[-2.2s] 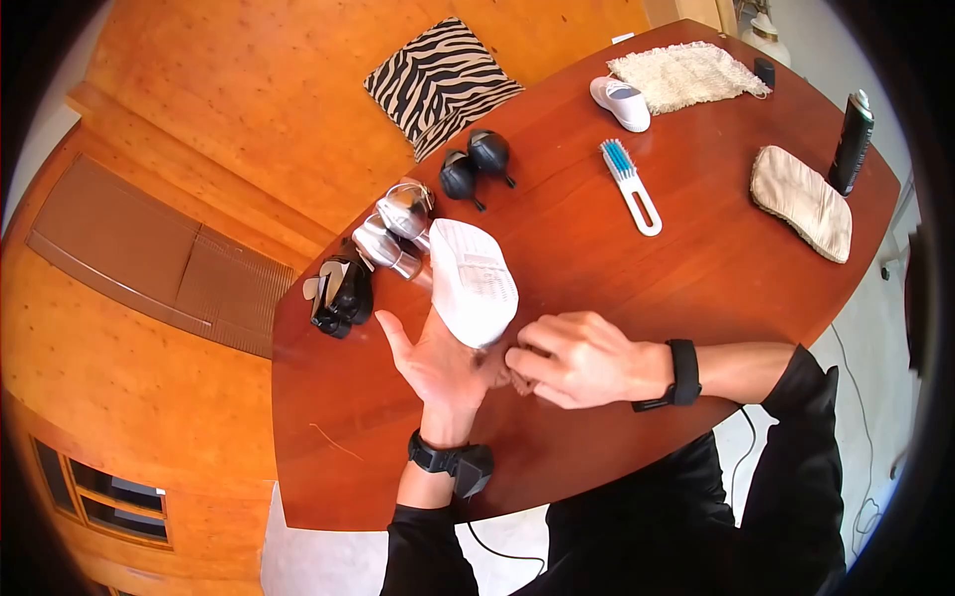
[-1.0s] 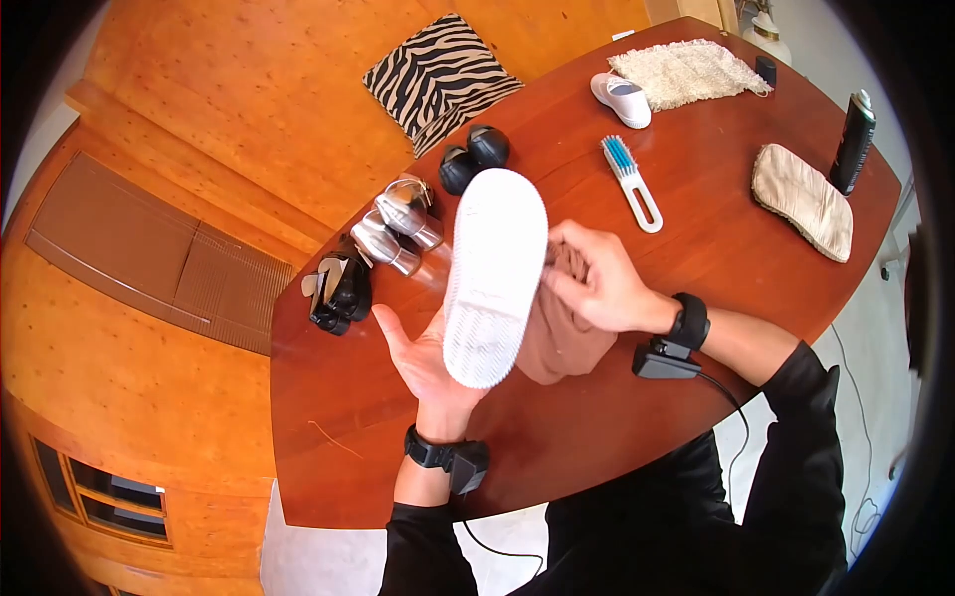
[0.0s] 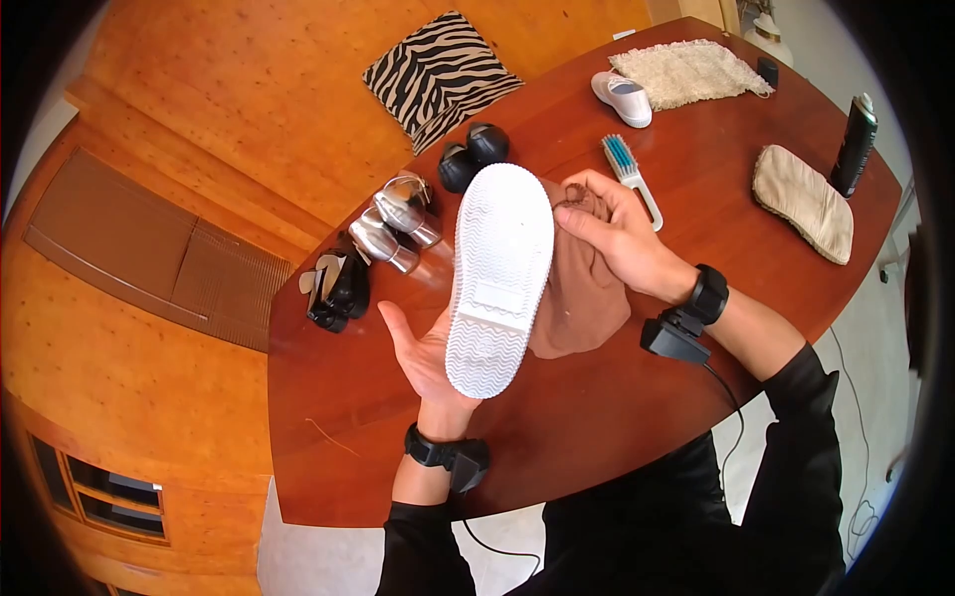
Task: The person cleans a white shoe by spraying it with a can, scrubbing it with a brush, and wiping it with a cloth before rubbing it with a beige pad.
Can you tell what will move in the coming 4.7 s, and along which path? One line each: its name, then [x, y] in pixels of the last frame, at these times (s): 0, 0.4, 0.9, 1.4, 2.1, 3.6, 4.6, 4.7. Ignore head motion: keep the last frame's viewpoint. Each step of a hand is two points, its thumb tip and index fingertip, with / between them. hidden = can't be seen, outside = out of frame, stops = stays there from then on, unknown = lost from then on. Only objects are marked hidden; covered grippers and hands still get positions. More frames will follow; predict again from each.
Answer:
white canvas shoe: [498, 280] [475, 272] hidden hidden hidden [524, 301] hidden hidden
brown cloth: [577, 288] [564, 377] [622, 484] [596, 484] hidden [684, 152] stops
beige polishing pad: [803, 203] [803, 203] [803, 203] [803, 203] [803, 203] [795, 196] [526, 285] [519, 280]
left hand: [378, 305]/[472, 256] [365, 306]/[447, 256] [475, 330]/[505, 303] [459, 335]/[501, 309] [393, 325]/[458, 290] [558, 364]/[520, 340] [569, 357]/[536, 327] [567, 352]/[532, 323]
right hand: [554, 220]/[550, 207] [522, 345]/[509, 321] [581, 444]/[572, 397] [572, 425]/[558, 381] [590, 450]/[572, 407] [780, 209]/[770, 155] [557, 309]/[493, 306] [550, 297]/[497, 297]

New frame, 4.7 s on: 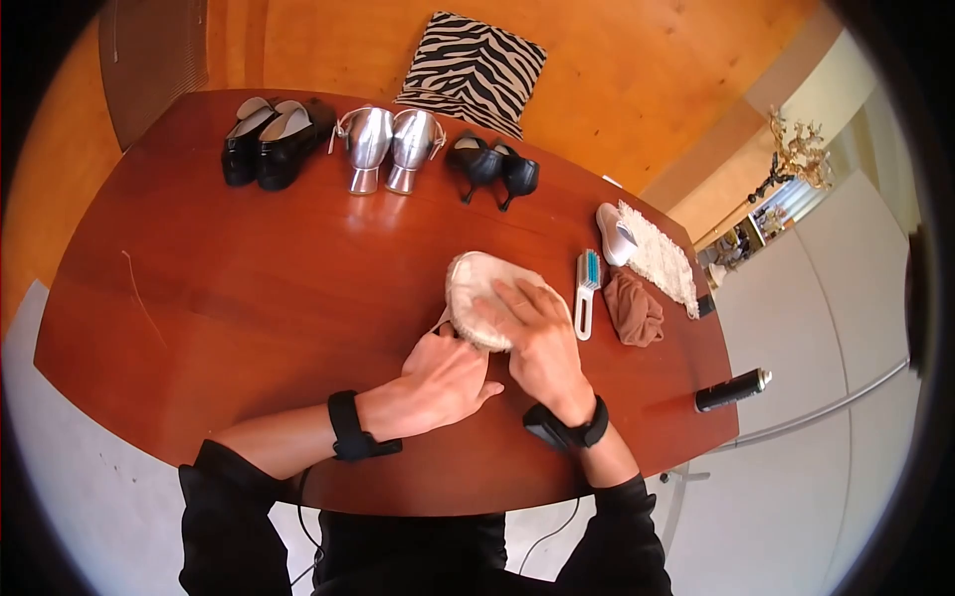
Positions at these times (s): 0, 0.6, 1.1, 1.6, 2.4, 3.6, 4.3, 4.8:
white canvas shoe: hidden [489, 347] [493, 361] [492, 335] [482, 332] [429, 362] [433, 331] [447, 319]
beige polishing pad: [506, 302] [514, 305] [508, 317] [519, 293] [510, 303] [510, 308] [523, 292] [525, 276]
left hand: [497, 388]/[477, 343] [489, 397]/[472, 352] [490, 404]/[471, 374] [489, 405]/[470, 365] [490, 388]/[471, 347] [470, 349]/[469, 321] [457, 331]/[438, 327] [463, 310]/[439, 325]
right hand: [520, 335]/[484, 303] [513, 336]/[479, 310] [515, 344]/[476, 317] [540, 323]/[512, 294] [527, 332]/[503, 303] [528, 337]/[484, 302] [532, 320]/[501, 282] [536, 306]/[506, 272]

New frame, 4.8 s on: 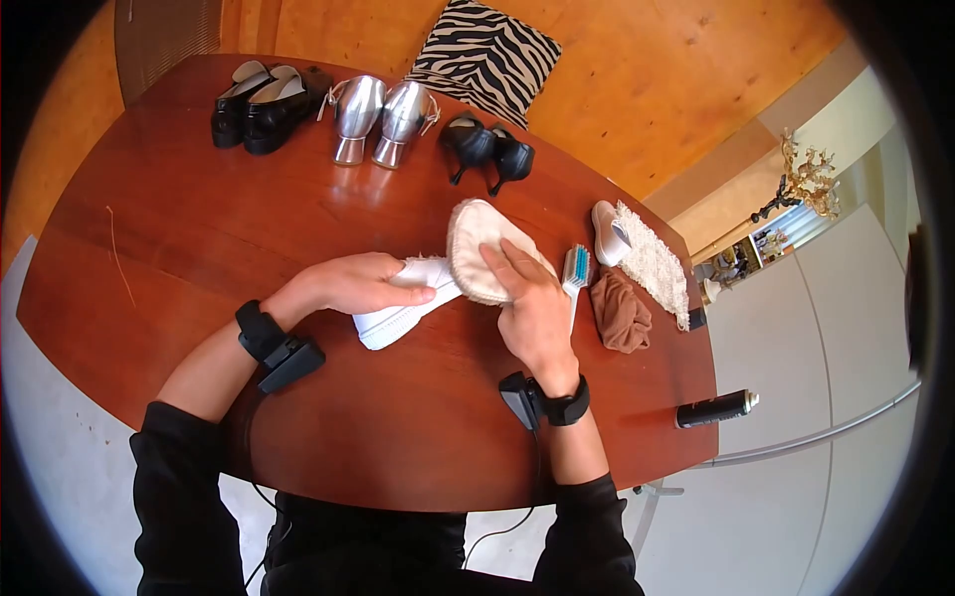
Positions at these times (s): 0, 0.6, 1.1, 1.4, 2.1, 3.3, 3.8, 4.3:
white canvas shoe: [415, 299] [367, 315] [394, 299] [358, 309] [398, 298] [399, 298] [396, 271] [394, 302]
beige polishing pad: [497, 256] [463, 286] [499, 279] [460, 313] [502, 291] [508, 289] [461, 331] [498, 302]
left hand: [431, 291]/[407, 306] [405, 213]/[437, 251] [405, 217]/[430, 274] [406, 219]/[435, 268] stops
right hand: [513, 296]/[483, 255] [459, 326]/[425, 283] [491, 309]/[468, 269] [438, 353]/[414, 318] [504, 323]/[470, 290] [509, 322]/[473, 299] [463, 368]/[423, 347] [496, 336]/[463, 311]

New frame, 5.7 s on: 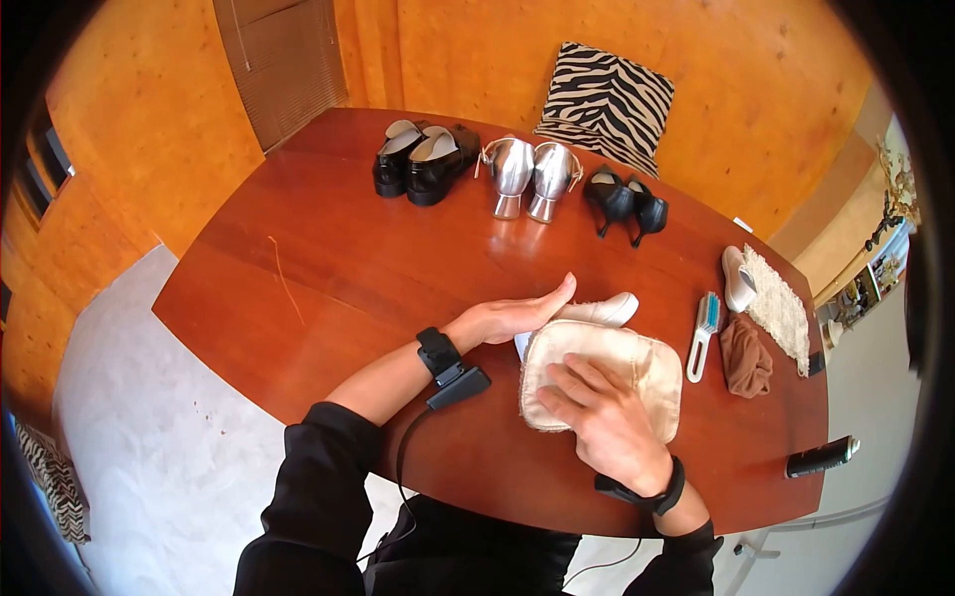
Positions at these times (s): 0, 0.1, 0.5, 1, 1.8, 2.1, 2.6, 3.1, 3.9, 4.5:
white canvas shoe: [579, 313] [581, 310] [567, 336] [583, 308] [548, 366] [578, 309] [569, 352] [586, 359] [605, 354] [615, 328]
beige polishing pad: [600, 378] [603, 373] [661, 327] [609, 370] [636, 343] [632, 325] [633, 347] [651, 355] [659, 359] [661, 359]
left hand: [575, 278]/[582, 306] [576, 276]/[579, 303] [570, 280]/[579, 311] [572, 275]/[583, 311] [595, 339]/[570, 349] [594, 387]/[565, 341] [583, 414]/[581, 369] [594, 365]/[570, 371] [605, 300]/[598, 336] [611, 329]/[611, 329]
right hand: [581, 416]/[555, 393] [587, 411]/[560, 389] [658, 353]/[635, 326] [601, 409]/[570, 387] [631, 376]/[607, 344] [648, 358]/[631, 322] [619, 369]/[604, 328] [618, 359]/[607, 337] [625, 353]/[622, 340] [634, 357]/[629, 338]

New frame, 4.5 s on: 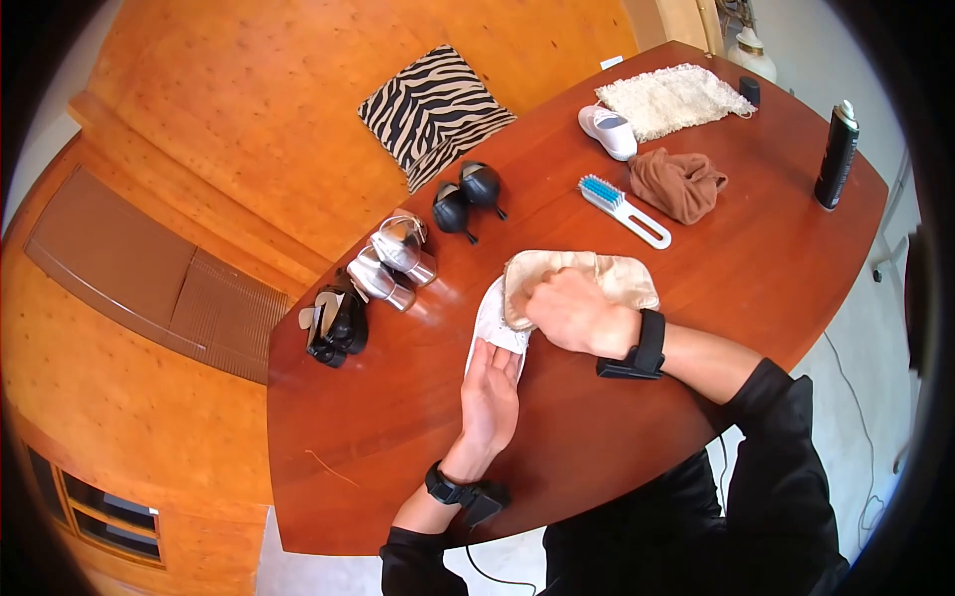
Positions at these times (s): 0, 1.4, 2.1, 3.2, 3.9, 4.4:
white canvas shoe: [497, 325] [465, 333] [444, 323] [437, 314] [439, 316] [444, 321]
beige polishing pad: [579, 289] [570, 280] [543, 293] [522, 284] [499, 280] [501, 278]
left hand: [479, 339]/[507, 320] [541, 366]/[497, 327] [528, 360]/[488, 327] [520, 363]/[476, 322] [521, 363]/[494, 321] [513, 361]/[460, 310]
right hand: [551, 316]/[536, 306] [539, 323]/[522, 308] [530, 332]/[492, 310] [515, 331]/[473, 303] [510, 332]/[453, 318] [507, 335]/[457, 312]

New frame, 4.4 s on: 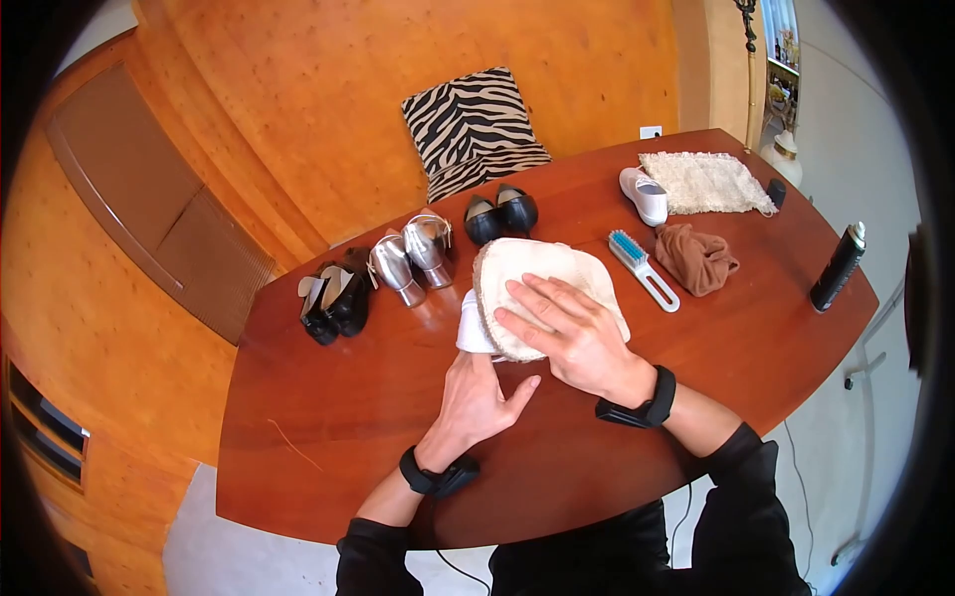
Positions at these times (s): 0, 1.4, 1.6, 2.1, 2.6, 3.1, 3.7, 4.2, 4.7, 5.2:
white canvas shoe: [475, 325] [471, 345] [479, 345] [487, 347] [509, 355] [541, 375] [536, 378] [546, 405] [550, 386] [552, 390]
beige polishing pad: [548, 298] [538, 316] [548, 312] [559, 324] [567, 328] [540, 335] [536, 334] [548, 356] [579, 328] [575, 328]
left hand: [530, 377]/[493, 319] [539, 408]/[535, 354] [542, 407]/[532, 352] [549, 414]/[533, 352] [555, 423]/[543, 368] [557, 433]/[545, 378] [555, 434]/[538, 384] [557, 440]/[550, 396] [562, 430]/[549, 404] [554, 430]/[548, 412]
right hand: [536, 352]/[501, 318] [530, 378]/[499, 358] [537, 372]/[510, 352] [551, 376]/[523, 357] [577, 361]/[534, 353] [572, 353]/[527, 348] [568, 350]/[525, 346] [569, 376]/[523, 369] [568, 348]/[532, 338] [558, 352]/[526, 339]

